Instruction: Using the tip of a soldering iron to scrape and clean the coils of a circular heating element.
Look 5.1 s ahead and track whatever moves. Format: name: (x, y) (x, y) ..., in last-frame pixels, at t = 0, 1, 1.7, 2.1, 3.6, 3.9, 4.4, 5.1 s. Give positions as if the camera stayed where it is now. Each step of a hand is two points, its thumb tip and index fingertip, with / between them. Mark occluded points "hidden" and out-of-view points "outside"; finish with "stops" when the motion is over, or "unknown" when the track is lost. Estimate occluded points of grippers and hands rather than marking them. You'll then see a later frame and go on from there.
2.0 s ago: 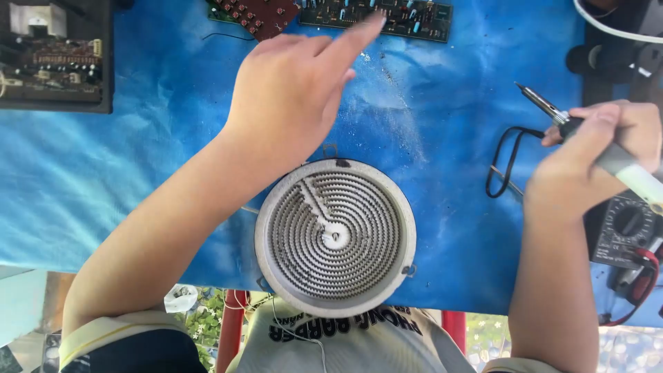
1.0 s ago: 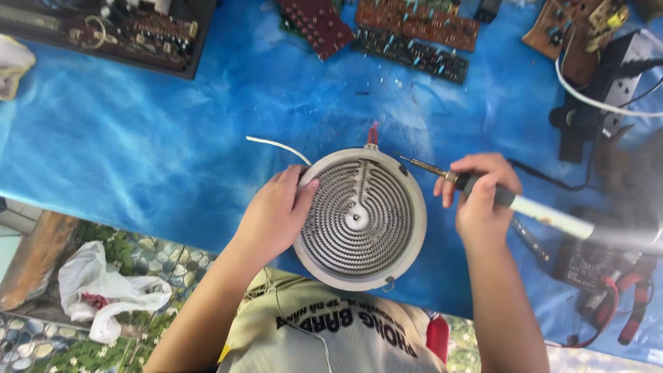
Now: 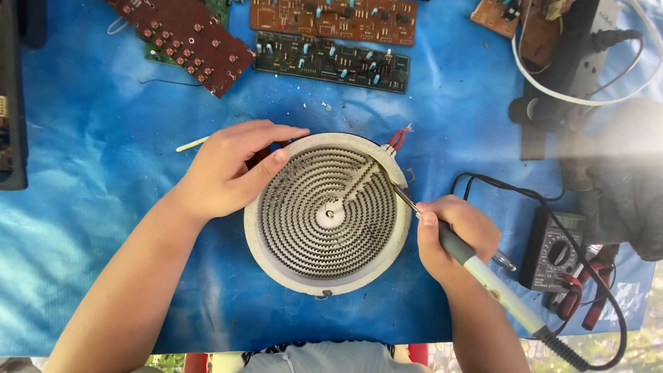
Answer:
grey and white soldering iron: (464, 255) (458, 275) (459, 276) (453, 275) (479, 279) stops
left hand: (287, 153)/(308, 134) (298, 161)/(318, 137) stops
right hand: (428, 210)/(422, 214) (425, 226)/(424, 230) (426, 225)/(426, 229) (418, 223)/(419, 224) (439, 229)/(438, 236) (440, 229)/(442, 237) (438, 227)/(440, 240) (436, 224)/(437, 227)

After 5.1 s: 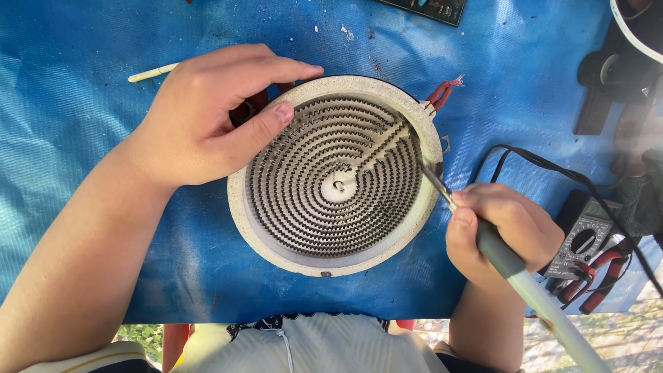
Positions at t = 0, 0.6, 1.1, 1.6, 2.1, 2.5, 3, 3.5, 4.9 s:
circular heating element: (336, 177) (335, 176) (334, 175) (334, 175) (337, 173) (337, 169) (339, 166) (338, 165) (335, 161)
grey and white soldering iron: (512, 269) (497, 260) (513, 264) (503, 260) (500, 278) (504, 290) (499, 286) (497, 287) (486, 289)
right hand: (466, 200)/(462, 201) (452, 196)/(451, 192) (467, 195)/(459, 198) (457, 192)/(452, 192) (458, 209)/(453, 208) (462, 218)/(456, 224) (458, 218)/(455, 215) (458, 223)/(455, 220) (453, 231)/(450, 231)

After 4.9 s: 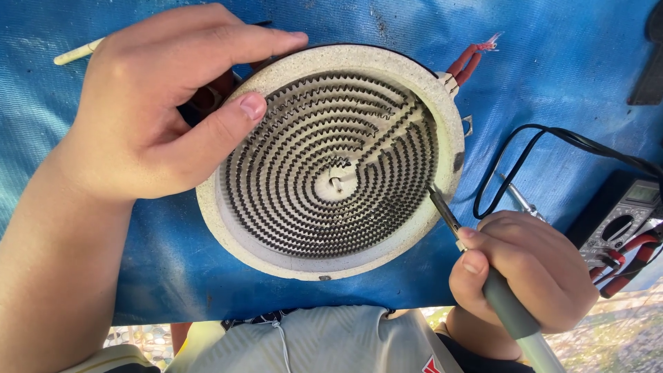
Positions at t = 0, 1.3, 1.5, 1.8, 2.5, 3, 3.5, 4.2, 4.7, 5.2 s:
grey and white soldering iron: (514, 316) (494, 335) (488, 325) (484, 326) (480, 325) (473, 342) (471, 333) (467, 339) stops
left hand: (258, 87)/(293, 42) (260, 93)/(291, 48) (258, 92)/(293, 44) (257, 91)/(296, 46) (256, 89)/(300, 50) (257, 90)/(300, 49) (256, 94)/(305, 51) unknown
right hand: (476, 246)/(471, 238) (470, 273)/(459, 256) (466, 264)/(463, 248) (466, 268)/(460, 252) (465, 269)/(463, 254) (458, 287)/(447, 270) (458, 276)/(453, 261) (457, 285)/(449, 267) (461, 286)/(454, 271) (459, 279)/(442, 275)

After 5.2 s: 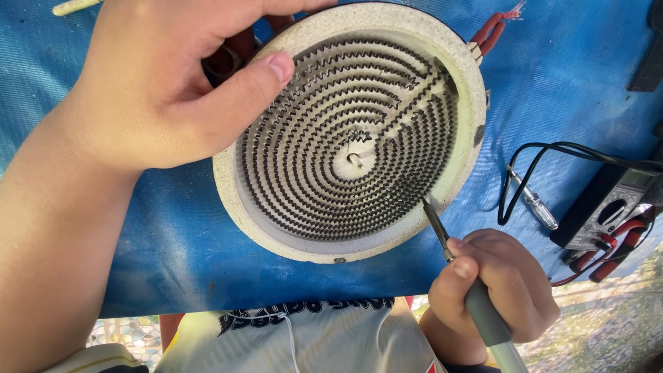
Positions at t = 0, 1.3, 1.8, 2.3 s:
grey and white soldering iron: (486, 318) (482, 314) (488, 314) (473, 324)
left hand: (277, 55)/(329, 19) (284, 58)/(322, 4) (282, 58)/(331, 9) (284, 54)/(334, 9)
right hand: (478, 254)/(455, 255) (474, 256)/(461, 259) (482, 256)/(467, 252) (464, 266)/(453, 269)

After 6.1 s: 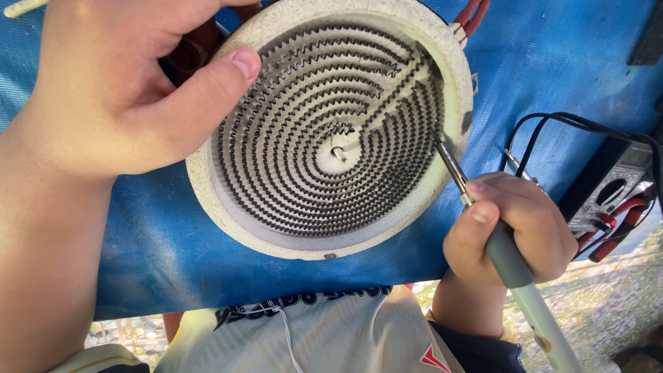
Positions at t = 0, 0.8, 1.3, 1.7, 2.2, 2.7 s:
grey and white soldering iron: (517, 278) (522, 280) (526, 268) (541, 266) (526, 248) (542, 267)
right hand: (491, 205)/(480, 193) (497, 209)/(484, 195) (495, 197)/(484, 183) (499, 191)/(489, 177) (485, 182)/(482, 161) (500, 195)/(487, 179)

